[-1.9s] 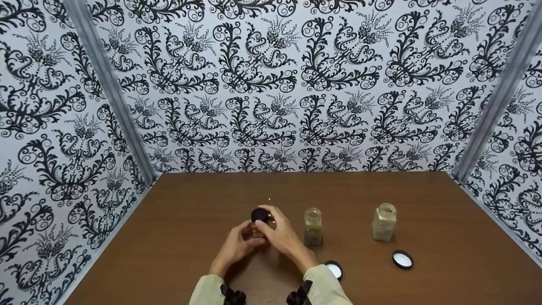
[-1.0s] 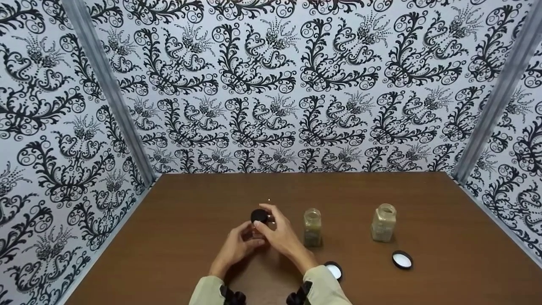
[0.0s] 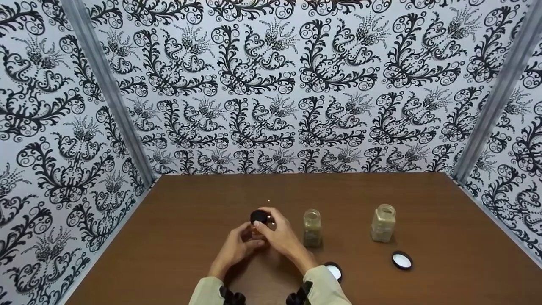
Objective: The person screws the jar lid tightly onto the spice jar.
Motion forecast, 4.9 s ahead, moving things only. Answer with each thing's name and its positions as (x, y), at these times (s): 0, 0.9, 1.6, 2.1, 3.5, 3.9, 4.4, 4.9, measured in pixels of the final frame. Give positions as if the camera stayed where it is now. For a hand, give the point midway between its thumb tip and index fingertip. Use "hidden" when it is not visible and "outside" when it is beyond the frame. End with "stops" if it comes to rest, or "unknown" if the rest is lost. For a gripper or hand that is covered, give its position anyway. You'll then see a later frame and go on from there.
left hand: (265, 233) (265, 235) (265, 237) (266, 239) (279, 213) (298, 221) (310, 226) (315, 224)
right hand: (258, 218) (257, 218) (254, 219) (255, 216) (308, 206) (328, 227) (329, 247) (323, 265)

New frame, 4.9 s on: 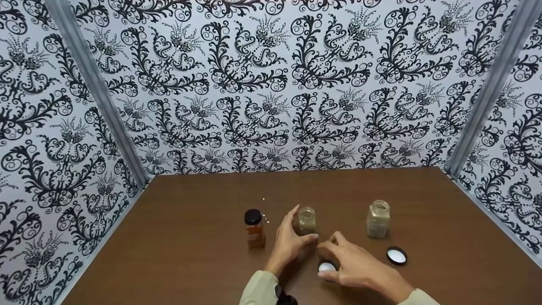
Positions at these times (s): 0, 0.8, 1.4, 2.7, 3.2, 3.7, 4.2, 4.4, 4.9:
black jar lid: (327, 268) (324, 265) (314, 245) (308, 210) stops
right hand: (318, 263) (322, 273) (309, 250) (309, 212) (307, 213) (307, 216) stops

